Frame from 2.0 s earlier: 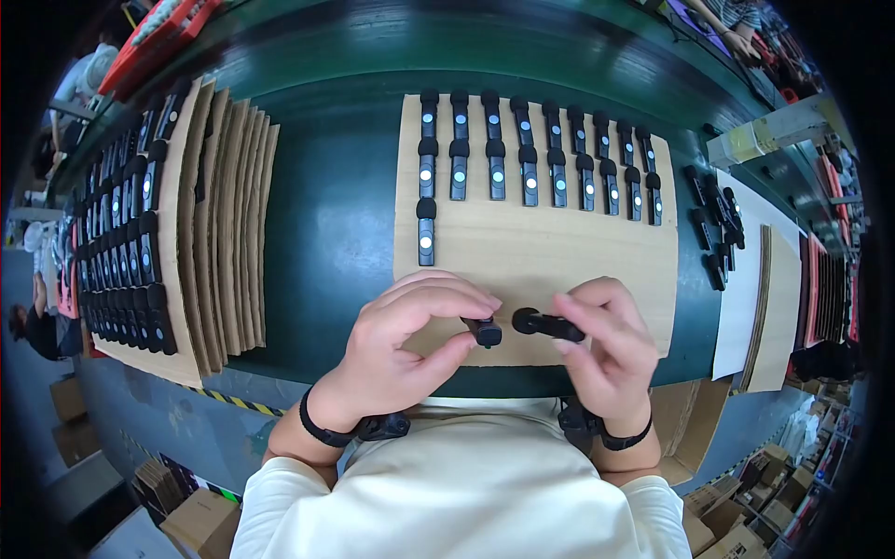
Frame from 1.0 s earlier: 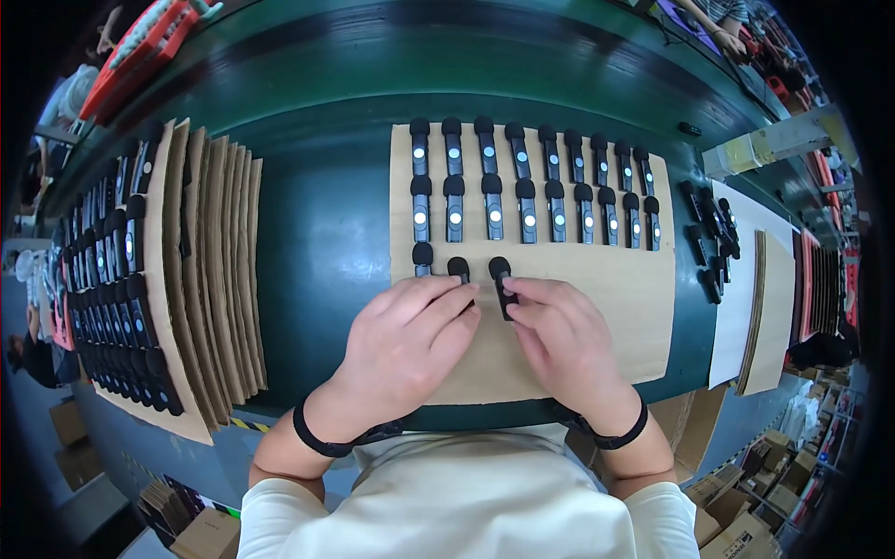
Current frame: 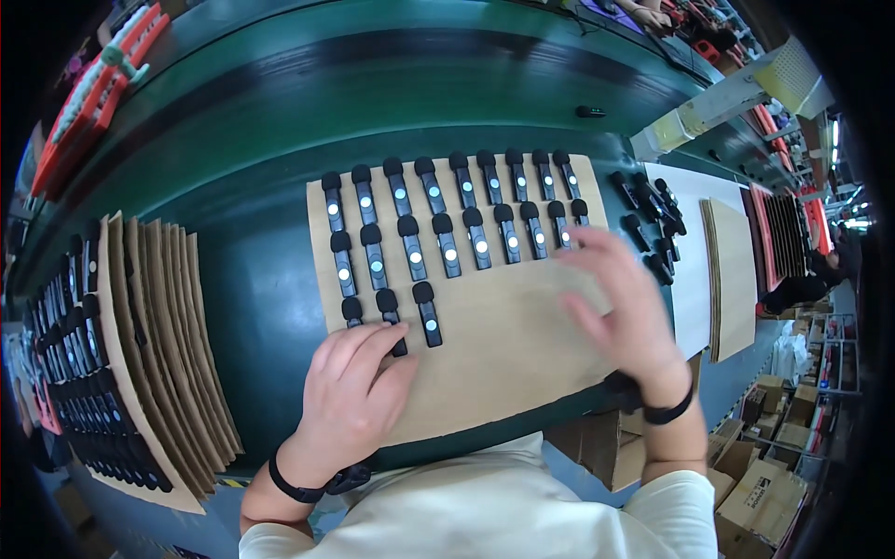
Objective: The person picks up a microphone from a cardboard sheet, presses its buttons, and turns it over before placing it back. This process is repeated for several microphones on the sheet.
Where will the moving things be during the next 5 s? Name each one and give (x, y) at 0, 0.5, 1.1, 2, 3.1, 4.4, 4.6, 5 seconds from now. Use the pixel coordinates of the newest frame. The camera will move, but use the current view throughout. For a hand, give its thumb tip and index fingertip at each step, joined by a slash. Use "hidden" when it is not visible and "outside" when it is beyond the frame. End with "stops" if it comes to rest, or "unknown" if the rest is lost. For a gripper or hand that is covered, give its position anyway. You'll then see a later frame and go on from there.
black clip-on microphone: (590, 112) (590, 112) (596, 129) (702, 295) hidden (696, 294) stops
left hand: (402, 372)/(410, 363) (376, 370)/(378, 362) (365, 354)/(364, 344) (311, 340)/(315, 335) (299, 325)/(300, 322) (439, 429)/(434, 401) (444, 428)/(438, 401) (438, 423)/(442, 401)
right hand: (576, 297)/(571, 257) (609, 126)/(605, 107) (601, 153)/(600, 139) (689, 305)/(697, 300) (623, 117)/(621, 112) (469, 423)/(461, 397) (469, 415)/(463, 398) (461, 419)/(467, 393)

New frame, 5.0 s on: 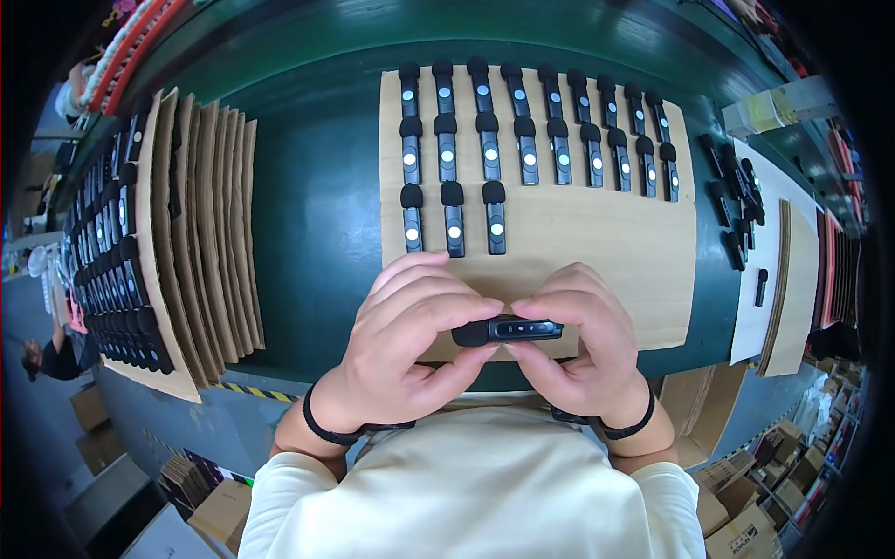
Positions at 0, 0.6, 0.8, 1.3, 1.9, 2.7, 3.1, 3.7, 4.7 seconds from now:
black clip-on microphone: (508, 331) (501, 330) (509, 334) (544, 236) (535, 219) stops
black clip-on microphone: hidden hidden hidden hidden hidden (734, 257) (591, 290) (508, 321) (516, 334)
left hand: (479, 340)/(491, 310) (495, 344)/(500, 312) (497, 343)/(500, 310) (427, 275)/(416, 228) (425, 270)/(402, 190) (398, 264)/(397, 224) (459, 310)/(473, 261) (498, 337)/(504, 294) (494, 329)/(510, 300)
right hand: (506, 341)/(521, 306) (512, 344)/(526, 310) (525, 348)/(532, 313) (561, 271)/(562, 249) (548, 270)/(543, 243) (734, 271)/(745, 262) (630, 315)/(632, 283) (520, 342)/(531, 296) (524, 344)/(538, 315)

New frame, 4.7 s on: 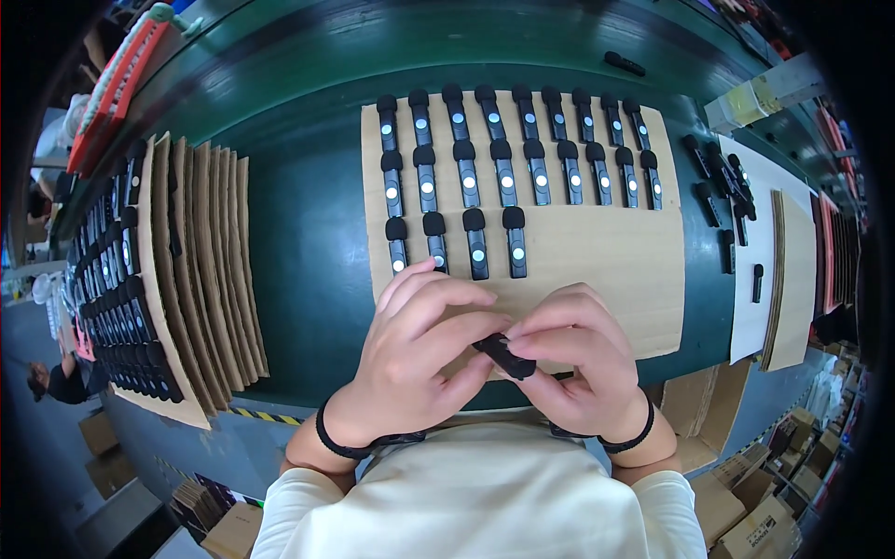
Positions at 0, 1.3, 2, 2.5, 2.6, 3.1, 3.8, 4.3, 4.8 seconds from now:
black clip-on microphone: (503, 355) (548, 241) stops
black clip-on microphone: (624, 63) (624, 63) (547, 52) (479, 294) (476, 329) (501, 352) (489, 355) (549, 308) (578, 256)
left hand: (482, 351)/(494, 324) (434, 315)/(432, 293) (410, 296)/(410, 281) (453, 321)/(441, 266) (470, 345)/(469, 296) (493, 361)/(491, 330) (489, 364)/(500, 336) (478, 342)/(479, 315) (451, 328)/(447, 307)
right hand: (509, 365)/(518, 339) (619, 208)/(615, 172) (568, 61)/(571, 50) (541, 297)/(527, 257) (528, 340)/(521, 300) (523, 362)/(535, 323) (521, 358)/(525, 333) (562, 327)/(566, 304) (590, 294)/(590, 280)

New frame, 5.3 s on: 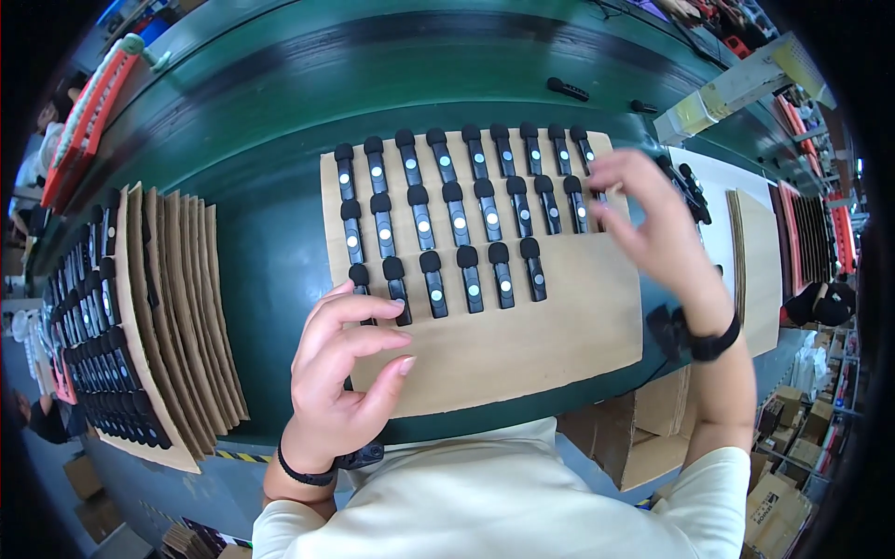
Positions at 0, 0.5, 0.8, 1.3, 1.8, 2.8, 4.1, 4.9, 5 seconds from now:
black clip-on microphone: (568, 89) (550, 86) (540, 68) (458, 369) (459, 378) (456, 379) (564, 274) (562, 262) (562, 262)
left hand: (403, 361)/(398, 344) (382, 340)/(376, 325) (381, 340)/(375, 325) (445, 381)/(443, 348) (450, 389)/(446, 360) (460, 384)/(457, 356) (416, 358)/(410, 338) (408, 74)/(408, 76) (420, 71)/(416, 70)
right hand: (603, 211)/(597, 187) (572, 94)/(570, 80) (564, 88)/(561, 78) (494, 375)/(466, 343) (478, 380)/(471, 352) (474, 380)/(478, 355) (576, 307)/(575, 297) (635, 125)/(632, 107) (630, 117)/(627, 100)

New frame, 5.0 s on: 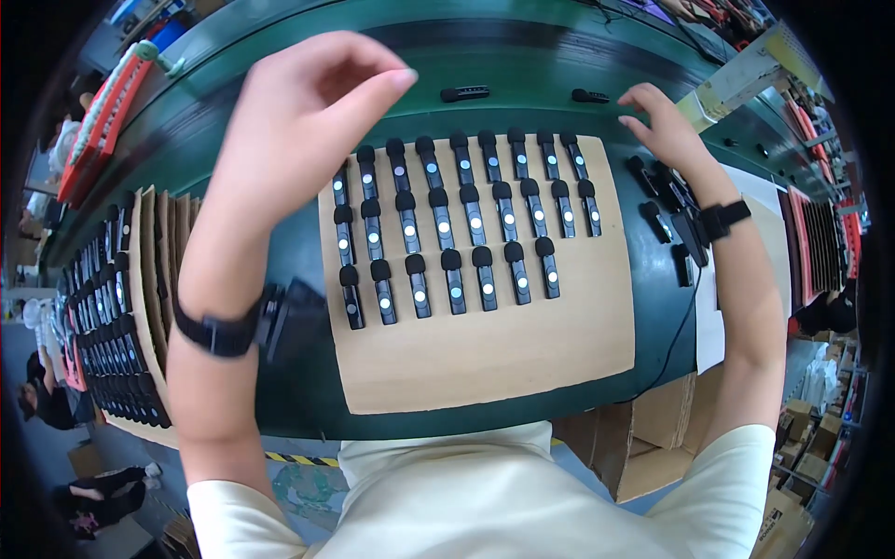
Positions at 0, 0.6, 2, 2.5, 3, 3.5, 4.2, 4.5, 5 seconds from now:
black clip-on microphone: (464, 94) (440, 99) (414, 375) (403, 377) (401, 376) (426, 377) (388, 391) (364, 364) (368, 355)
black clip-on microphone: (590, 96) (574, 87) (490, 369) (480, 365) (478, 366) (477, 364) (423, 391) (401, 364) (403, 354)
left hand: (398, 88)/(397, 86) (417, 96)/(408, 86) (416, 390)/(409, 361) (411, 386)/(400, 364) (416, 389)/(407, 360) (425, 382)/(428, 364) (399, 400)/(397, 375) (373, 395)/(372, 383) (383, 394)/(386, 381)
right hand: (628, 124)/(625, 106) (586, 104)/(583, 94) (498, 381)/(502, 348) (485, 381)/(489, 350) (490, 381)/(492, 356) (504, 382)/(499, 355) (451, 399)/(438, 375) (438, 392)/(422, 377) (430, 393)/(414, 380)

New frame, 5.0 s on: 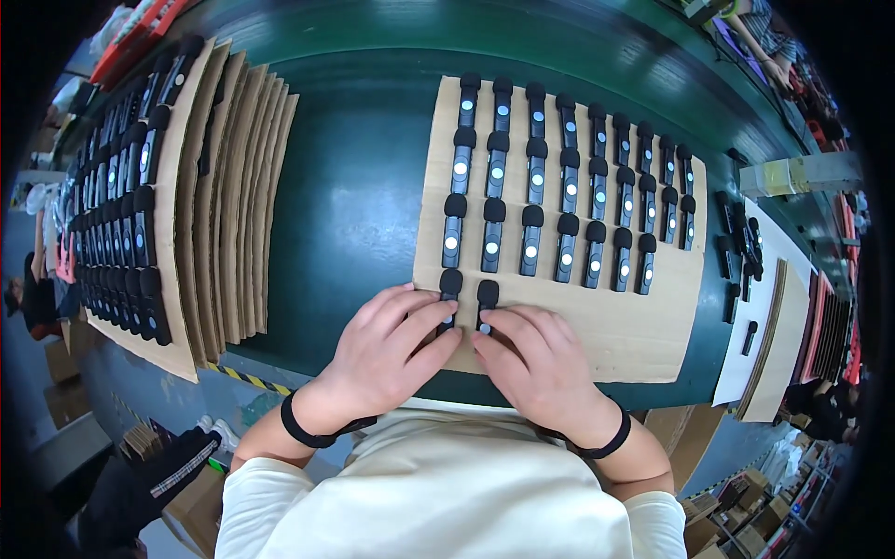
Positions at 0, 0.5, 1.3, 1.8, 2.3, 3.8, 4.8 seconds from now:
black clip-on microphone: hidden (750, 155) (706, 138) (724, 113) hidden (561, 367) (528, 369)
left hand: (439, 348)/(452, 334) (433, 346)/(440, 330) (375, 302)/(371, 289) (386, 288)/(387, 277) (460, 357)/(457, 354) (574, 367)/(584, 324) (487, 365)/(507, 337)
right hand: (492, 357)/(482, 340) (562, 341)/(566, 313) (710, 138)/(707, 129) (714, 125)/(717, 110) unknown

